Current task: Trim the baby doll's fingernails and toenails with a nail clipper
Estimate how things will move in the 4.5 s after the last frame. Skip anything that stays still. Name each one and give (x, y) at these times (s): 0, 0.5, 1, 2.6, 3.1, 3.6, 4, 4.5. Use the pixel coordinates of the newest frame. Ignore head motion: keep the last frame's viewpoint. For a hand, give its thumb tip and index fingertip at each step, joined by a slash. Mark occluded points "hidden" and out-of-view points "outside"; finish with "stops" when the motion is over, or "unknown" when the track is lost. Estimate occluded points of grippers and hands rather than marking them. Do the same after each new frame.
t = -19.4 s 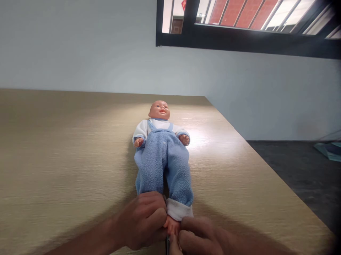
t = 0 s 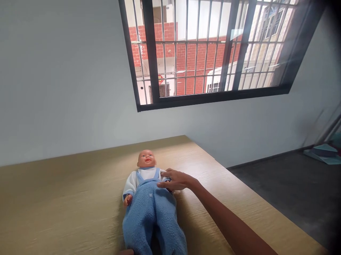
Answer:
right hand: (157, 186)/(163, 183) (160, 188)/(165, 183) (167, 181)/(168, 181) (166, 214)/(166, 206) (157, 245)/(166, 243) (164, 234)/(171, 231) (165, 227)/(178, 236) outside

